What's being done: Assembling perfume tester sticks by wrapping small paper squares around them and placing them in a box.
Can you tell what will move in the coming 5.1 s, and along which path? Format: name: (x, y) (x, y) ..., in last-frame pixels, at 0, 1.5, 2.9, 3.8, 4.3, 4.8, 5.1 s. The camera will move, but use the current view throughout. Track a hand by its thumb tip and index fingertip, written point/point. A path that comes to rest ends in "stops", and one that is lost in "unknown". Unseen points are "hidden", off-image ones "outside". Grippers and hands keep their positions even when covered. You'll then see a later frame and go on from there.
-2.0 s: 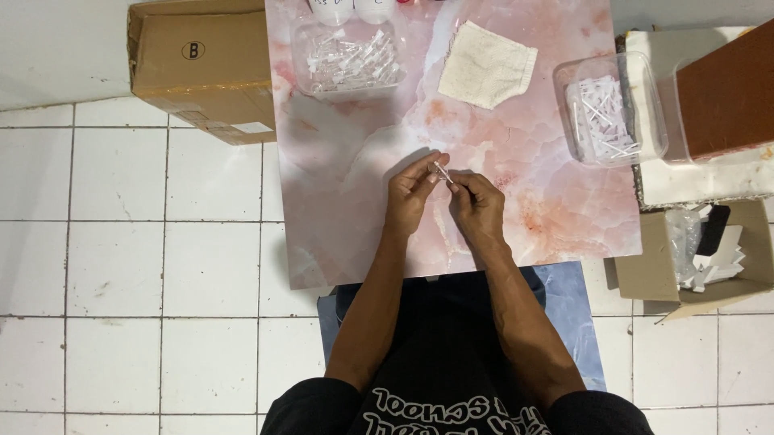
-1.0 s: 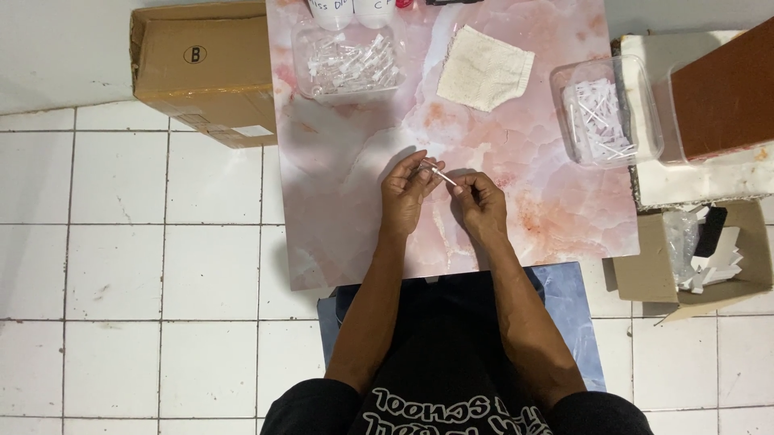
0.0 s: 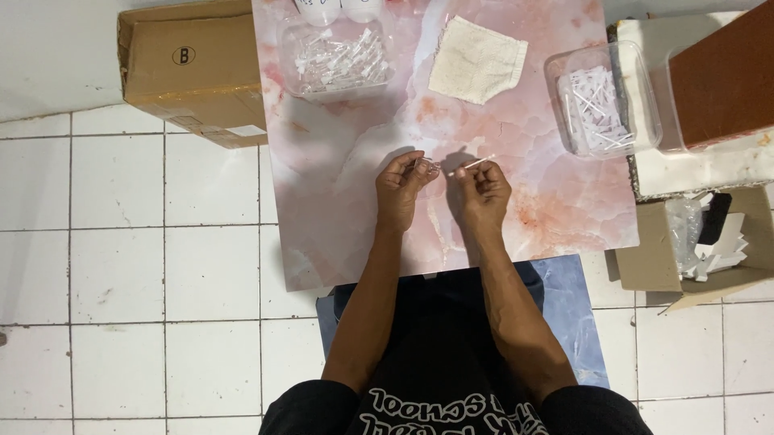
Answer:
white cotton swab stick: (473, 164) (439, 176) (421, 172) (424, 179) (418, 174) stops
left hand: (424, 164)/(423, 153) (430, 172)/(424, 154) (415, 166)/(411, 154) (413, 162)/(413, 155) (407, 162)/(414, 153) (406, 162)/(412, 150) (413, 163)/(410, 152)
right hand: (460, 169)/(465, 169) (455, 173)/(450, 177) (422, 180)/(423, 174) (420, 191)/(425, 180) (423, 186)/(419, 184) (427, 180)/(425, 177) (425, 181)/(424, 177)

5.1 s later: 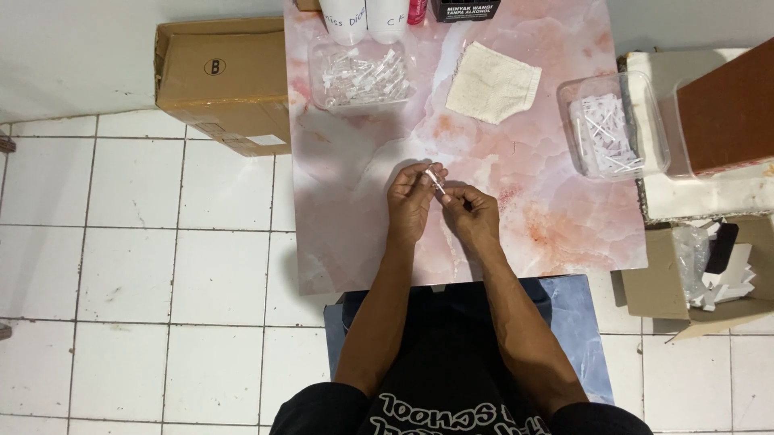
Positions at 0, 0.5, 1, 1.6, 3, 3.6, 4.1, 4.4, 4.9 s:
white cotton swab stick: (437, 184) (437, 181) (439, 181) (441, 188) (450, 181) (466, 184) (507, 176) stops
small clear vial: (432, 178) (432, 176) (434, 179) (428, 178) (437, 182) (444, 187) (448, 175) (469, 171) (468, 174)
left hand: (429, 175)/(427, 164) (429, 175)/(426, 165) (438, 182)/(431, 166) (429, 179)/(430, 162) (439, 181)/(436, 171) (453, 189)/(447, 176) (453, 175)/(448, 164) (480, 175)/(478, 157) (484, 175)/(478, 160)
right hand: (440, 193)/(440, 189) (445, 191)/(445, 191) (451, 192)/(445, 185) (454, 199)/(445, 196) (460, 182)/(454, 184) (480, 184)/(476, 186) (513, 181)/(511, 177) (518, 184)/(523, 183) (517, 185)/(522, 179)

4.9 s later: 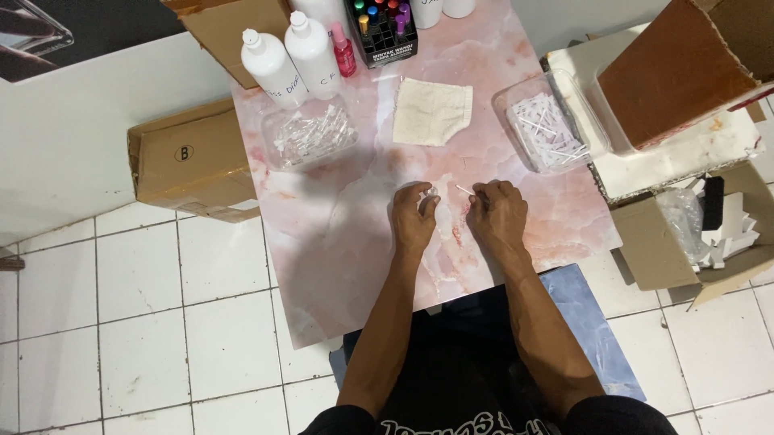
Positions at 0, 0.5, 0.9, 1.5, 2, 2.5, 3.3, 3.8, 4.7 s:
left hand: (438, 196)/(429, 184) (451, 181)/(435, 168) (529, 154)/(540, 139) (542, 147)/(536, 144) (543, 139)/(549, 115) (497, 141)/(506, 133) (441, 204)/(420, 175) (430, 198)/(425, 187) (427, 195)/(421, 188)
right hand: (472, 197)/(475, 190) (486, 197)/(484, 188) (553, 130)/(550, 125) (552, 130)/(547, 122) (564, 121)/(569, 112) (502, 134)/(509, 125) (435, 183)/(434, 178) (429, 192)/(426, 187) (424, 194)/(422, 192)

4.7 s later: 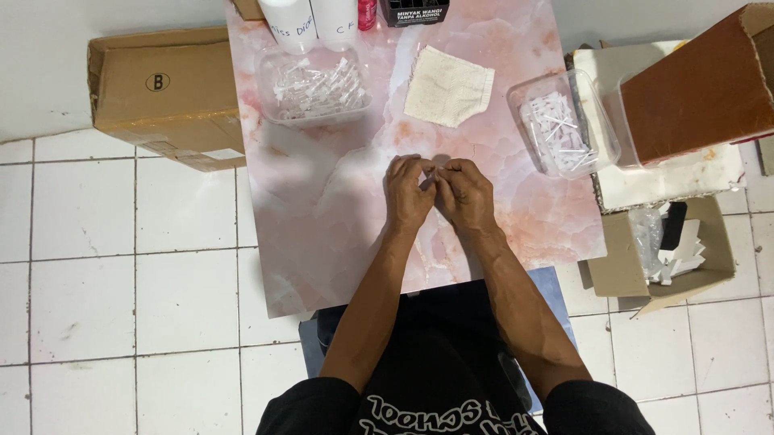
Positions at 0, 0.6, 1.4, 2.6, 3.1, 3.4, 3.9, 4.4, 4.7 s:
small clear vial: (429, 175) (428, 174) (428, 173) (406, 173) hidden hidden hidden hidden hidden
cream cloth: (447, 87) (447, 87) (447, 87) (442, 97) (405, 161) (403, 174) (418, 193) (424, 192) (409, 173)
left hand: (435, 176)/(433, 167) (435, 173)/(433, 172) (434, 174)/(433, 168) (405, 173)/(403, 165) (397, 169)/(395, 160) (404, 173)/(405, 165) (414, 175)/(416, 160) (416, 178)/(415, 162) (414, 178)/(408, 167)
right hand: (439, 175)/(438, 172) (441, 170)/(439, 174) (439, 171)/(438, 174) (422, 126)/(427, 119) (401, 180)/(397, 180) (410, 174)/(410, 162) (420, 179)/(416, 172) (427, 173)/(428, 170) (402, 177)/(393, 169)

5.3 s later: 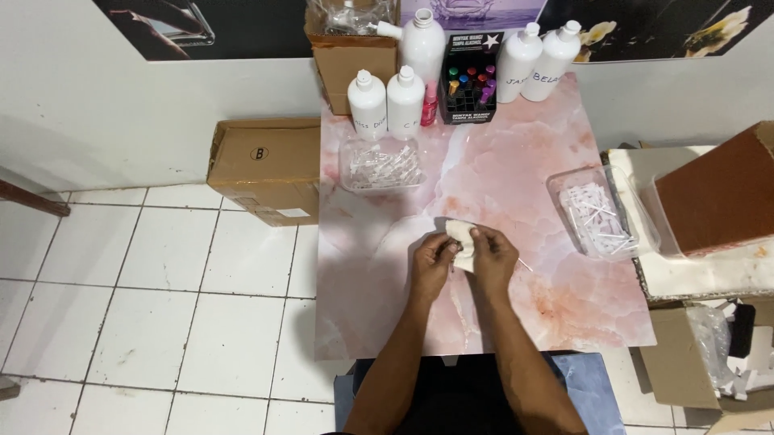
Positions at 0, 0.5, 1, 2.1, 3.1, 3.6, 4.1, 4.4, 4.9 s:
small clear vial: (455, 247) (454, 242) (414, 205) hidden hidden hidden hidden hidden hidden
cream cloth: (461, 242) (466, 226) hidden (483, 233) stops
left hand: (457, 245)/(456, 236) (452, 251)/(452, 238) (416, 214)/(417, 201) (385, 165)/(378, 154) (481, 238)/(484, 232) (541, 226)/(542, 215) (749, 175)/(766, 164) outside outside
right hand: (464, 231)/(465, 229) (472, 225)/(472, 216) (421, 212)/(419, 202) (388, 141)/(381, 135) (485, 240)/(483, 233) (563, 239)/(559, 227) outside outside (761, 183)/(762, 174)

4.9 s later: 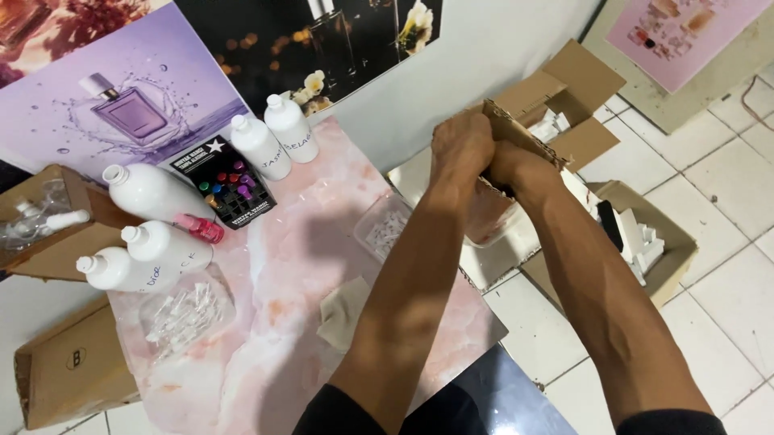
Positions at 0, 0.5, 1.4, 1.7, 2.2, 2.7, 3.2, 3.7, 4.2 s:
cream cloth: (342, 312) (342, 312) (342, 312) (342, 312) (366, 304) (371, 274) (323, 310) (320, 305) (328, 303)
small clear vial: hidden hidden (478, 135) (407, 200) (294, 334) (290, 344) hidden hidden hidden
left hand: (471, 123)/(472, 130) (487, 105)/(487, 119) (484, 147)/(483, 120) (417, 201)/(414, 179) (307, 323)/(296, 317) (299, 343)/(286, 331) (294, 347)/(290, 339) (278, 351)/(261, 333) (282, 343)/(272, 331)
right hand: (477, 171)/(479, 158) (463, 168)/(468, 151) (492, 127)/(491, 118) (403, 195)/(403, 191) (331, 309)/(333, 305) (347, 307)/(343, 307) (283, 345)/(289, 336) (279, 343)/(275, 340) (282, 356)/(274, 354)

